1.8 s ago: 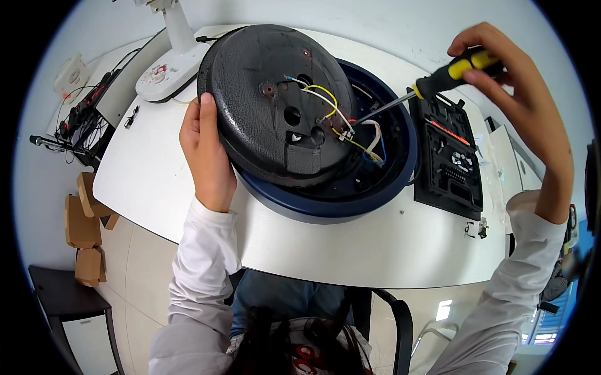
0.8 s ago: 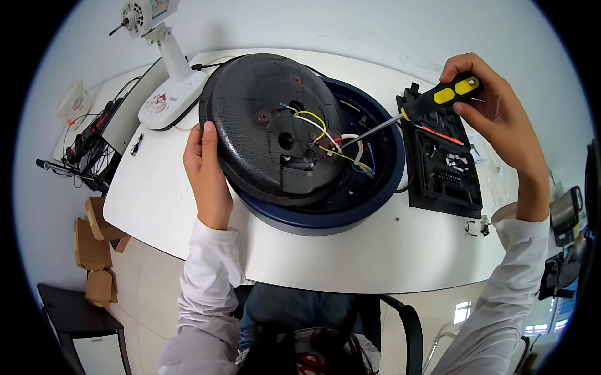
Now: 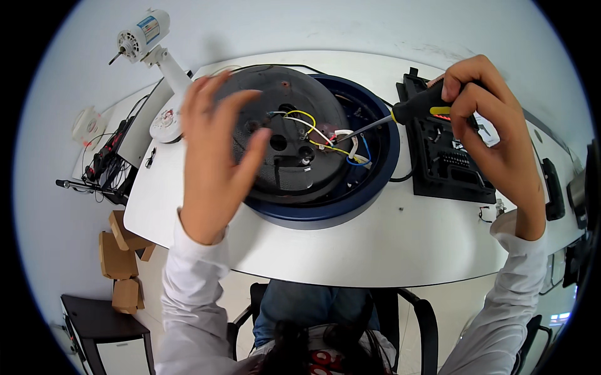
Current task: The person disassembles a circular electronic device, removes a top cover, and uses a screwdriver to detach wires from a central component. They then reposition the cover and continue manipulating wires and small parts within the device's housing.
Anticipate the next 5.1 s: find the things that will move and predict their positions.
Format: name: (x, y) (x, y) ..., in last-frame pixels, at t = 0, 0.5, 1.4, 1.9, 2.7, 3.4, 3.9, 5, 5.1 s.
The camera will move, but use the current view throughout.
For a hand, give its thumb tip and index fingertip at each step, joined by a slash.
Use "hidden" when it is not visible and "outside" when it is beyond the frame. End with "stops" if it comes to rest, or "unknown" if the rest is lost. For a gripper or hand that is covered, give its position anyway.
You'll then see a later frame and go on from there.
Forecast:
black and yellow screwdriver: (402, 112) (416, 117) (422, 128) (427, 133) (432, 143) (431, 174) (438, 180) (428, 186) (427, 187)
multicoloured wire bundle with metal terminal: (348, 145) (355, 143) (353, 143) (355, 143) (360, 140) (365, 139) (369, 143) (369, 137) (371, 137)
left hand: (260, 134)/(254, 94) (335, 139)/(332, 132) (330, 137)/(329, 131) (333, 134)/(330, 131) (335, 127)/(330, 126) (351, 134)/(339, 130) (359, 139)/(344, 141) (348, 128)/(350, 124) (348, 126)/(350, 120)
right hand: (464, 129)/(472, 129) (468, 137)/(473, 134) (470, 141)/(456, 110) (473, 139)/(462, 106) (476, 132)/(460, 108) (455, 198)/(450, 164) (457, 199)/(455, 175) (435, 213)/(438, 187) (435, 214)/(439, 188)

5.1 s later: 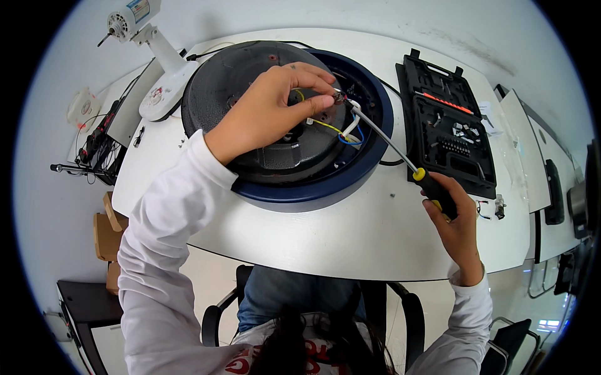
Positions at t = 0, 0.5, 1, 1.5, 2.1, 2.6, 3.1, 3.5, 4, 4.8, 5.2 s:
black and yellow screwdriver: (418, 173) (413, 174) (414, 176) (417, 184) (416, 135) (383, 92) (389, 72) (386, 85) (383, 93) (353, 75) (350, 70)
multicoloured wire bundle with metal terminal: (353, 114) (353, 115) (356, 119) (359, 121) (368, 131) (363, 138) (372, 125) (371, 137) (365, 147) (341, 130) (341, 123)
left hand: (328, 101)/(331, 96) (333, 94)/(336, 101) (336, 93)/(339, 101) (347, 101)/(346, 102) (374, 125)/(369, 120) (341, 119)/(339, 99) (343, 118)/(339, 113) (346, 114)/(340, 110) (345, 123)/(342, 114) (351, 104)/(352, 95) (332, 110)/(341, 80)
right hand: (425, 203)/(430, 175) (419, 204)/(424, 177) (419, 205)/(424, 178) (420, 216)/(426, 188) (402, 178)/(405, 151) (375, 127)/(384, 107) (384, 102)/(388, 92) (385, 119)/(387, 106) (375, 132)/(382, 117) (334, 134)/(349, 102) (333, 124)/(348, 111)

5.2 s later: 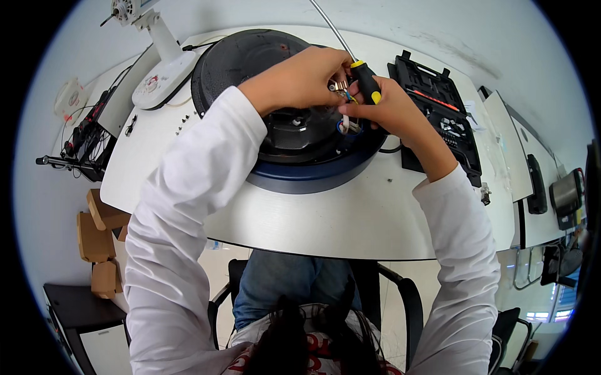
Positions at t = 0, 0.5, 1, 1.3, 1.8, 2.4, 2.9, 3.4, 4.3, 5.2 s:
black and yellow screwdriver: (358, 65) (359, 68) (362, 81) (358, 81) (349, 79) (344, 77) (342, 71) (340, 88) (365, 68) (393, 60)
small metal sensor with yellow and white wires: hidden hidden hidden hidden (318, 71) (316, 75) (314, 77) (315, 72) (314, 77) (310, 106)
multicoloured wire bundle with metal terminal: (347, 112) (347, 109) (346, 112) (343, 111) (339, 106) (349, 107) (341, 108) (335, 112) (349, 102) (367, 101)
left hand: (339, 100)/(347, 73) (337, 92)/(345, 72) (334, 91)/(348, 76) (328, 91)/(343, 77) (308, 69)/(319, 58) (319, 86)/(323, 83) (321, 89)/(325, 87) (324, 78)/(326, 79) (314, 82)/(324, 70) (310, 110)/(313, 97)
right hand: (340, 112)/(352, 102) (350, 102)/(354, 101) (366, 85)/(365, 93) (359, 84)/(356, 91) (360, 86)/(345, 94) (347, 88)/(342, 95) (343, 80)/(337, 91) (323, 107)/(323, 105) (350, 81)/(347, 83) (384, 82)/(383, 76)

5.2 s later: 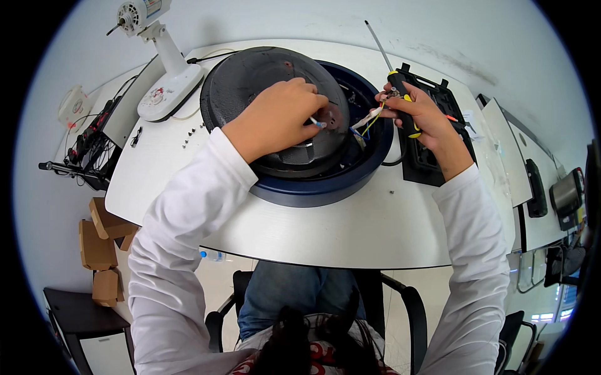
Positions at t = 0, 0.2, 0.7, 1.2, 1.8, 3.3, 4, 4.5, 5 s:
black round metal cover: (263, 89) (263, 89) (274, 103) (272, 103) (287, 67) (194, 42) (170, 27) (179, 63) outside
black and yellow screwdriver: (394, 75) (393, 77) (395, 84) (391, 86) (383, 87) (329, 110) (338, 119) stops
small metal sensor with yellow and white wires: (316, 122) (287, 94) hidden hidden hidden (216, 78) (197, 68) (261, 144) (409, 298)
multicoloured wire bundle with metal terminal: (370, 116) (370, 117) (374, 124) (370, 123) (363, 127) (332, 136) stops
left hand: (316, 126)/(319, 113) (335, 154)/(340, 131) (307, 149)/(320, 114) (308, 152)/(310, 110) (257, 92)/(281, 62) (137, 52)/(132, 40) (93, 45)/(90, 33) (53, 167)/(41, 132) outside
right hand: (386, 98)/(384, 91) (386, 97)/(384, 91) (388, 103)/(387, 101) (386, 102)/(384, 99) (376, 102)/(372, 103) (327, 123)/(331, 115) (203, 61)/(228, 39) (237, 98)/(242, 141) (404, 314)/(381, 314)

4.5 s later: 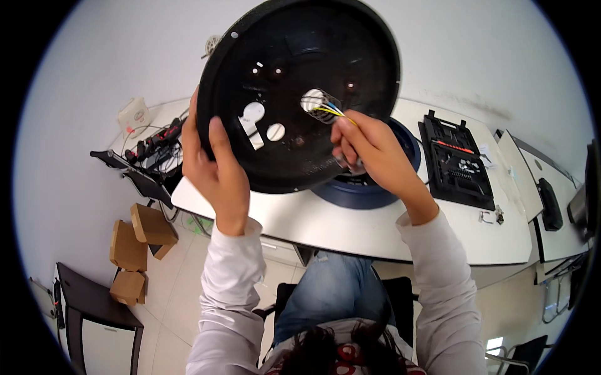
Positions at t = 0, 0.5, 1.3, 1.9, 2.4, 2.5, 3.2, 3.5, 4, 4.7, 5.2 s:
black round metal cover: (298, 96) (443, 311) (406, 263) (405, 262) (315, 227) (310, 223) (245, 206) (233, 215) (229, 226) (240, 204) (240, 206)
small metal sensor with yellow and white wires: (346, 150) (438, 263) (410, 304) (426, 309) (520, 322) (534, 296) (522, 226) (522, 222) (527, 221) (514, 216) (514, 216)
left hand: (215, 120)/(201, 96) outside (327, 324)/(332, 320) (325, 315)/(318, 298) (269, 292)/(243, 270) (263, 286)/(238, 263) (205, 246)/(199, 232) (198, 254)/(188, 241) (194, 256)/(190, 249) (201, 245)/(186, 243) (236, 245)/(204, 233)
right hand: (343, 119)/(339, 144) (436, 277)/(419, 276) (416, 305)/(402, 308) (432, 313)/(425, 316) (536, 318)/(531, 310) (546, 288)/(542, 281) (526, 217)/(525, 220) (521, 218)/(526, 216) (522, 221)/(532, 211) (368, 171)/(364, 145) (346, 158)/(347, 152)

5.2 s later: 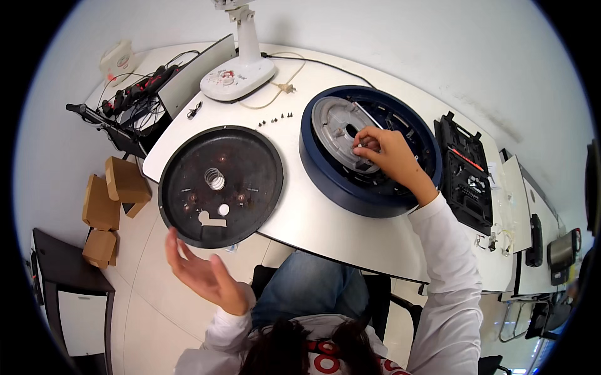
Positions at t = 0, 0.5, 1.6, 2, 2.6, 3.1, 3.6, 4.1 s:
grey metal heating disc: (346, 133) (369, 115) (411, 118) (399, 103) (283, 78) (206, 174) (210, 169) (207, 174)
left hand: (215, 253)/(175, 237) (288, 253)/(277, 224) (369, 109)/(367, 105) (372, 94)/(368, 94) (177, 78)/(190, 64) (168, 183)/(167, 193) (171, 174)/(169, 191) (170, 184)/(167, 188)
right hand: (357, 151)/(359, 143) (394, 108)/(384, 104) (455, 131)/(443, 117) (460, 115)/(437, 100) (396, 61)/(377, 47) (246, 140)/(247, 154) (245, 144)/(246, 157) (240, 153)/(247, 156)

